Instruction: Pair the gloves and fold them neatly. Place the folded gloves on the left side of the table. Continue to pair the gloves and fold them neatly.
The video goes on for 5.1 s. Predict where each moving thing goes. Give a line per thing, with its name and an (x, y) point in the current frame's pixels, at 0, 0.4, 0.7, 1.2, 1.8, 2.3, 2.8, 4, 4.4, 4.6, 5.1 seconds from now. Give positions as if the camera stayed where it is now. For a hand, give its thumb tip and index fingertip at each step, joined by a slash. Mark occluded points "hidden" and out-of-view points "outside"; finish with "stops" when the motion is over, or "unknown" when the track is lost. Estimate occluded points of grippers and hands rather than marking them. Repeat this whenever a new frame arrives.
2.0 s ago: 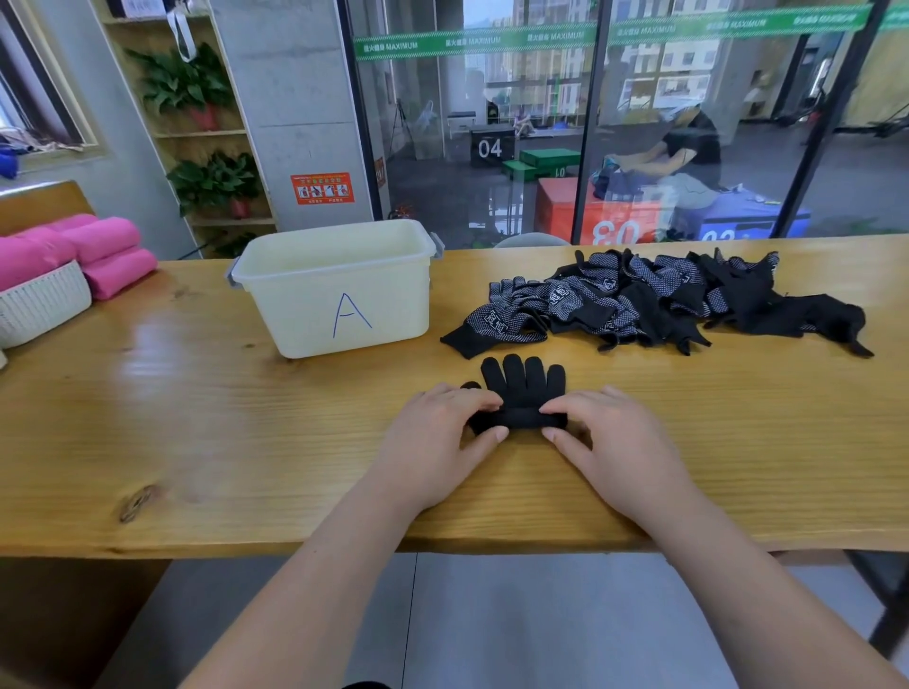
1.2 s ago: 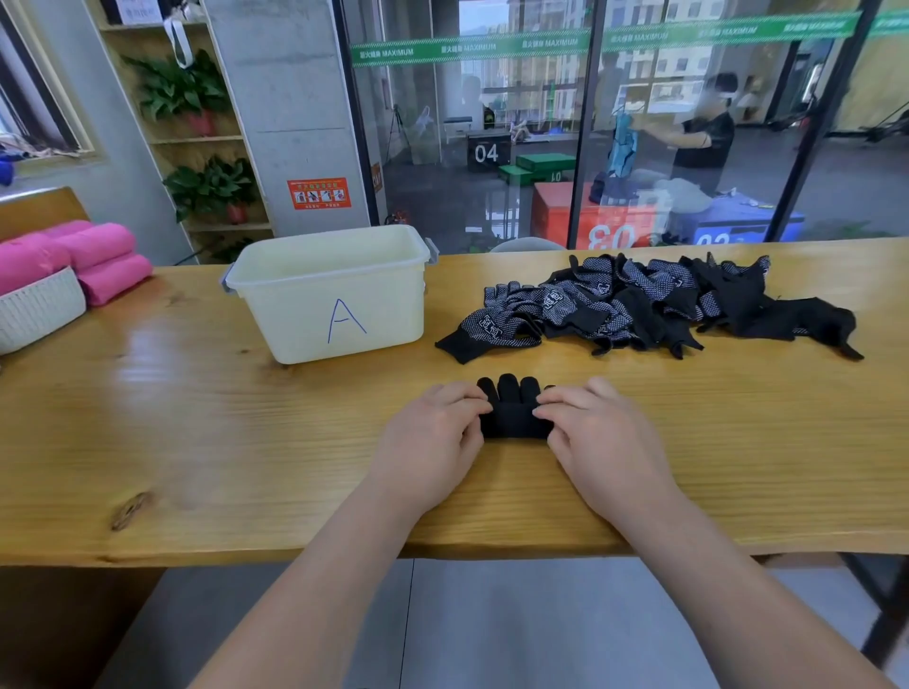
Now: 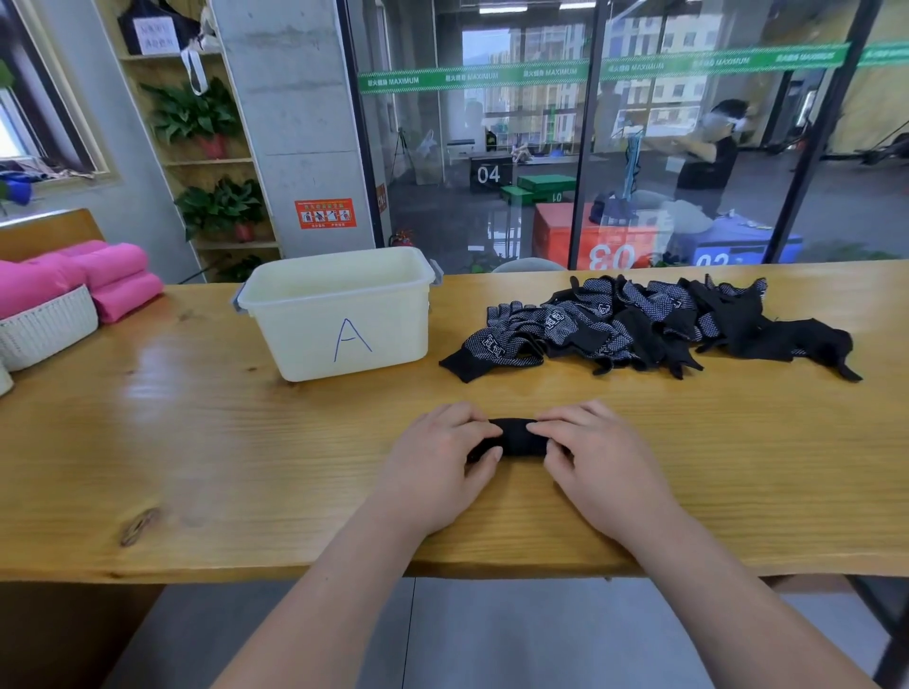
rolled pair of black gloves: (514, 438) (508, 448) (493, 447) (377, 448) (286, 417) (275, 402) (257, 398) stops
black glove with white grip dots: (490, 352) (490, 352) (490, 352) (490, 352) (490, 352) (490, 352) (490, 352) (490, 352) (490, 352) (490, 352) (499, 390)
left hand: (498, 446)/(498, 430) (477, 430)/(483, 417) (458, 431)/(476, 413) (313, 434)/(314, 409) (259, 418)/(261, 389) (267, 422)/(264, 392) (265, 421)/(252, 387) (427, 418)/(406, 374) (511, 416)/(482, 363) (511, 402)/(478, 362) (507, 405)/(498, 411)
right hand: (552, 444)/(533, 427) (529, 458)/(511, 428) (503, 457)/(487, 411) (375, 458)/(376, 411) (275, 423)/(285, 392) (291, 397)/(293, 370) (283, 393)/(286, 368) (474, 407)/(477, 367) (531, 417)/(539, 386) (534, 413)/(542, 386) (536, 410)/(546, 386)

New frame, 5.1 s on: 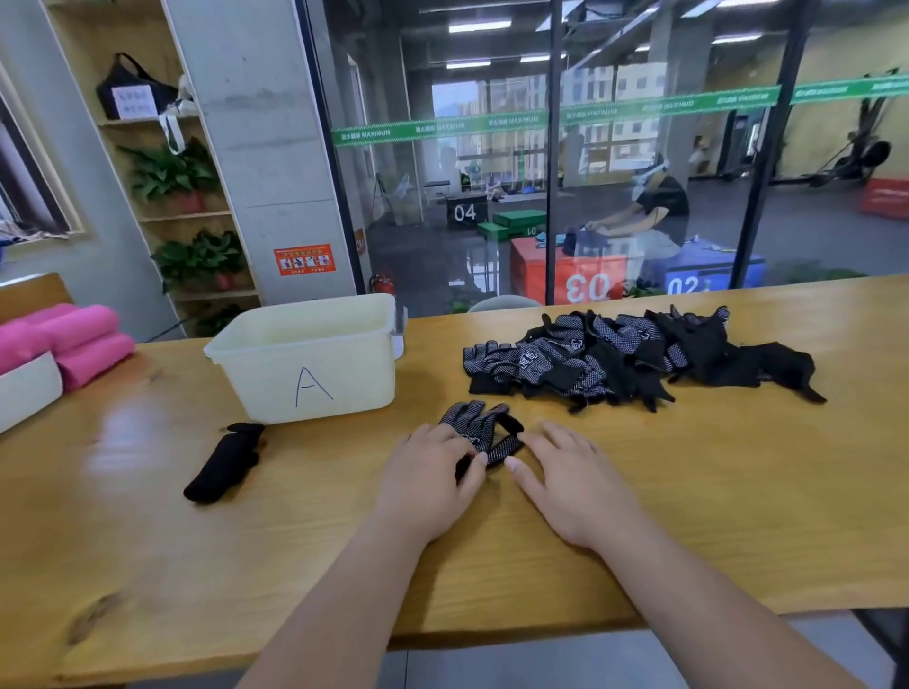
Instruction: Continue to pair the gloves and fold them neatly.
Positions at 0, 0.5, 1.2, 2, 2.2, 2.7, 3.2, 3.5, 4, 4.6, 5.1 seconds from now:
black glove with white grip dots: (476, 435) (473, 456) (447, 449) (481, 443) stops
left hand: (482, 453)/(475, 459) (477, 467)/(481, 436) (478, 450)/(461, 412) (469, 439)/(471, 422) (475, 444)/(478, 424) (545, 458)/(521, 414) (558, 455)/(535, 413) (560, 455)/(537, 412) (561, 454)/(538, 413) (562, 455)/(537, 413) (567, 459)/(536, 414)
right hand: (511, 456)/(521, 428) (516, 417)/(516, 392) (512, 423)/(517, 402) (530, 400)/(542, 384) (527, 403)/(532, 387) (564, 388)/(569, 366) (658, 372)/(680, 374) (661, 370)/(671, 355) (613, 397)/(621, 374) (620, 365)/(624, 351) (607, 323)/(583, 325)

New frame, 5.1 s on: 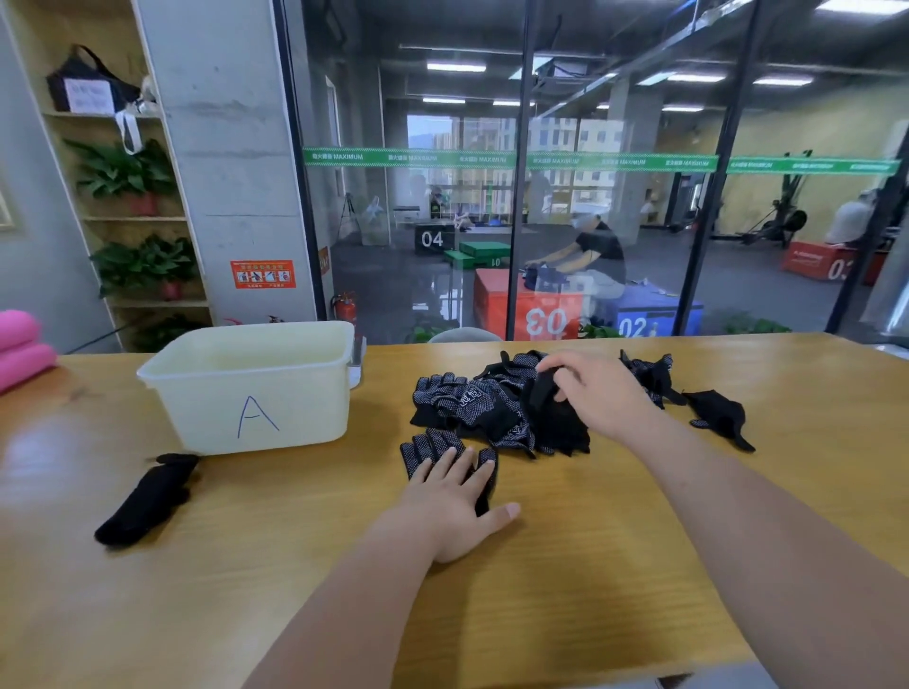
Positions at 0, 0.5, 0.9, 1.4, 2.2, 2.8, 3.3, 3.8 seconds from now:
black glove with white grip dots: (557, 406) (509, 414) (497, 321) (475, 419) stops
black glove with white grip dots: hidden hidden hidden hidden (576, 423) (614, 434) (559, 479) (499, 529)
left hand: (518, 504)/(490, 455) (466, 525)/(457, 480) (462, 524)/(452, 480) (467, 528)/(455, 479) (514, 511)/(496, 462) (518, 519)/(494, 468) (489, 566)/(473, 504) (421, 585)/(416, 520)
right hand: (562, 369)/(539, 369) (509, 351)/(515, 357) (508, 295)/(507, 285) (498, 452)/(503, 425) (585, 424)/(604, 416) (590, 467)/(600, 456) (520, 519)/(530, 501) (483, 529)/(477, 496)

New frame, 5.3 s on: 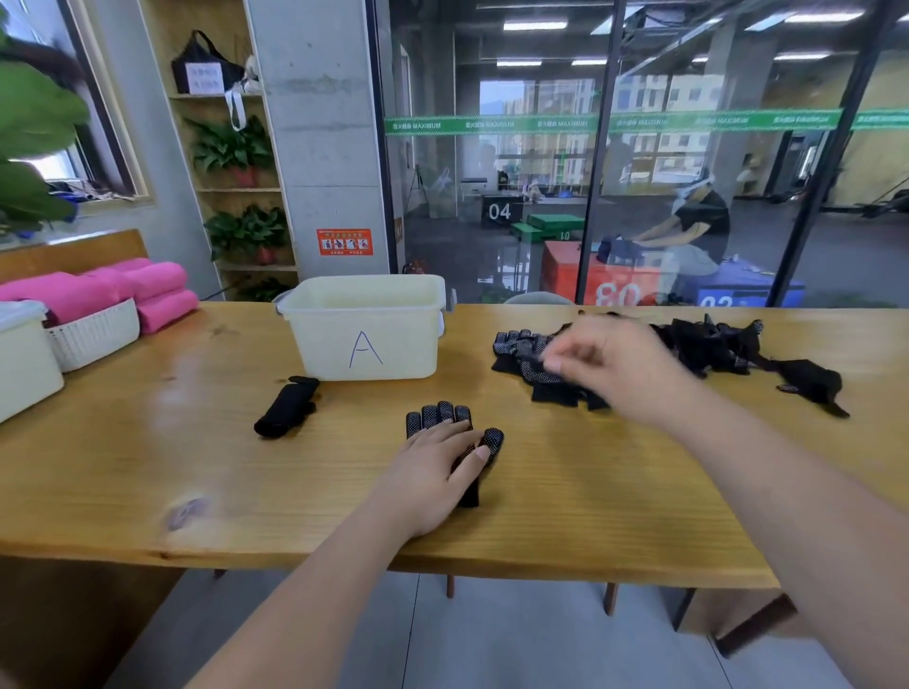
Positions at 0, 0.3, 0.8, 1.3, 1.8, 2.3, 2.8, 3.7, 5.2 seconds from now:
black glove with white grip dots: (450, 445) (450, 445) (450, 445) (450, 445) (450, 445) (450, 445) (450, 445) (425, 440) (533, 398)
black glove with white grip dots: hidden (556, 452) (561, 464) (529, 449) stops
left hand: (483, 447)/(482, 427) (486, 467)/(479, 426) (487, 461)/(486, 429) (491, 467)/(486, 429) (491, 469)/(481, 428) (488, 462)/(478, 427) (460, 466)/(469, 433) (424, 446)/(420, 456) (499, 476)/(472, 411)
right hand: (548, 367)/(547, 366) (529, 482)/(536, 490) (543, 483)/(543, 438) (529, 459)/(544, 419) (497, 445)/(515, 412) (502, 466)/(507, 428) (522, 459)/(509, 443) (536, 457)/(524, 449) (555, 357)/(546, 332)

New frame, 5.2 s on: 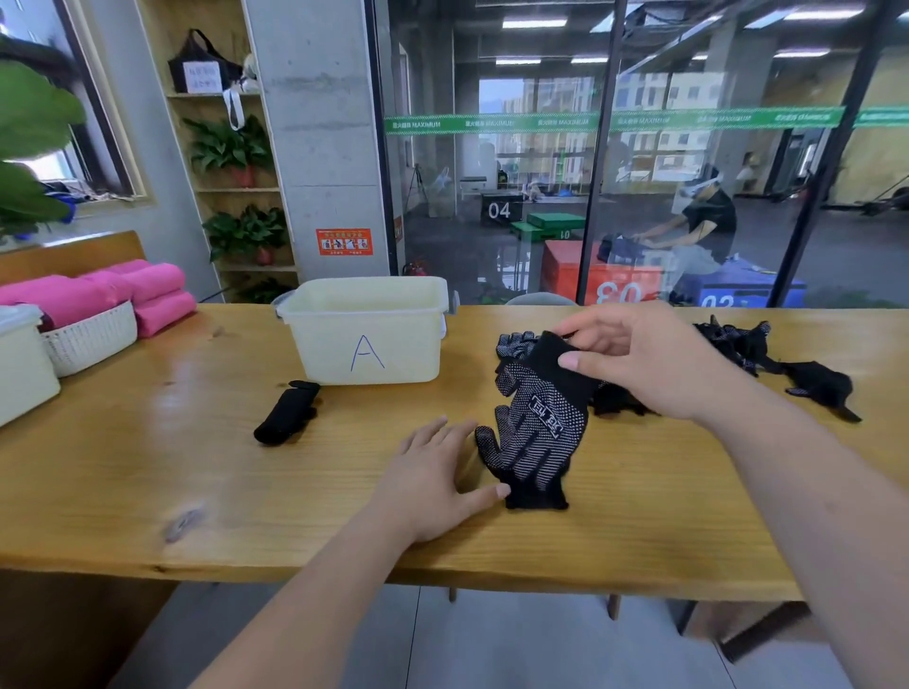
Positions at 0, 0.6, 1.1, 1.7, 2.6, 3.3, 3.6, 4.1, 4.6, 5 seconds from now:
black glove with white grip dots: (544, 408) (548, 346) (524, 434) (524, 448) (518, 452) (506, 452) stops
black glove with white grip dots: (534, 476) (534, 476) (534, 476) (534, 476) (534, 476) (534, 476) (534, 476) (534, 476) (496, 451) (496, 462)
left hand: (506, 484)/(477, 417) (507, 486)/(484, 436) (509, 488)/(481, 434) (511, 490)/(477, 434) (515, 489)/(499, 449) (472, 448)/(468, 436) (463, 447)/(468, 430) (492, 463)/(470, 420) (486, 479)/(488, 473) (493, 488)/(491, 469)
right hand: (564, 364)/(556, 338) (558, 316)/(547, 305) (539, 459)/(530, 449) (541, 488)/(529, 484) (525, 456)/(532, 425) (469, 431)/(486, 399) (463, 440)/(474, 405) (523, 471)/(520, 431) (512, 508)/(516, 487) (522, 476)/(528, 477)

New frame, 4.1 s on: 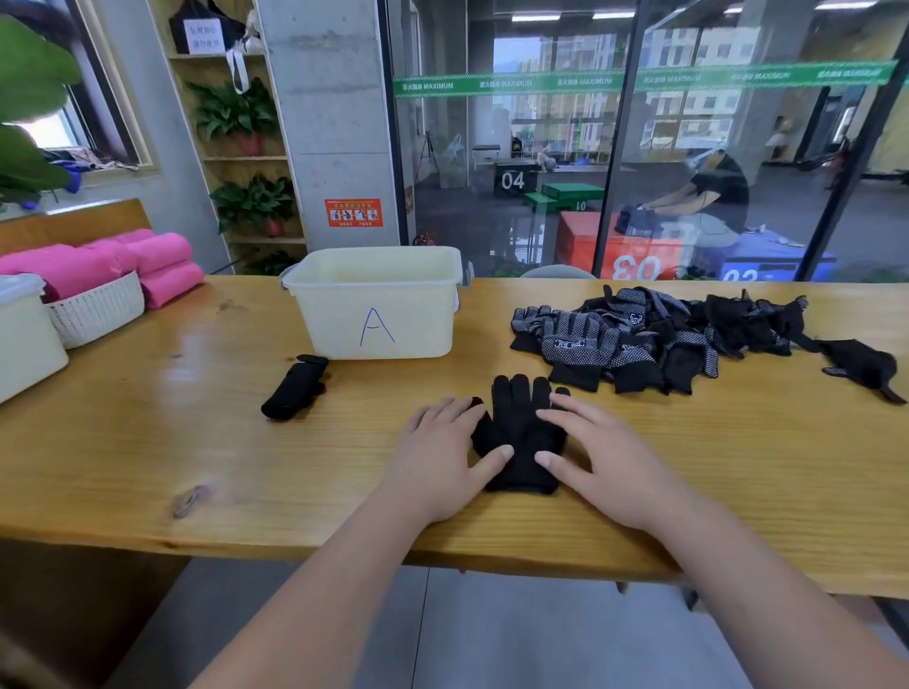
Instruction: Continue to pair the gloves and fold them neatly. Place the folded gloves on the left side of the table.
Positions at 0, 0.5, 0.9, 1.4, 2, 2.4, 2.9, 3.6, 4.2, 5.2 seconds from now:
black glove with white grip dots: (521, 436) (521, 433) (520, 426) (527, 437) (524, 430) (521, 430) (527, 445) (524, 437) (526, 446) (475, 444)
black glove with white grip dots: (521, 442) (523, 439) (522, 438) (530, 452) (527, 444) (526, 442) (531, 456) (531, 445) (532, 453) (471, 451)
left hand: (508, 442)/(485, 397) (502, 460)/(505, 453) (509, 469)/(508, 449) (505, 453)/(492, 434) (513, 464)/(507, 442) (505, 444)/(506, 420) (495, 437)/(501, 433) (499, 448)/(507, 422) (495, 439)/(498, 433) (423, 411)/(439, 387)
right hand: (541, 452)/(538, 410) (530, 490)/(533, 468) (541, 457)/(546, 458) (543, 465)/(550, 435) (537, 467)/(540, 447) (551, 448)/(541, 427) (554, 451)/(544, 435) (554, 456)/(540, 426) (566, 441)/(542, 434) (481, 445)/(471, 401)

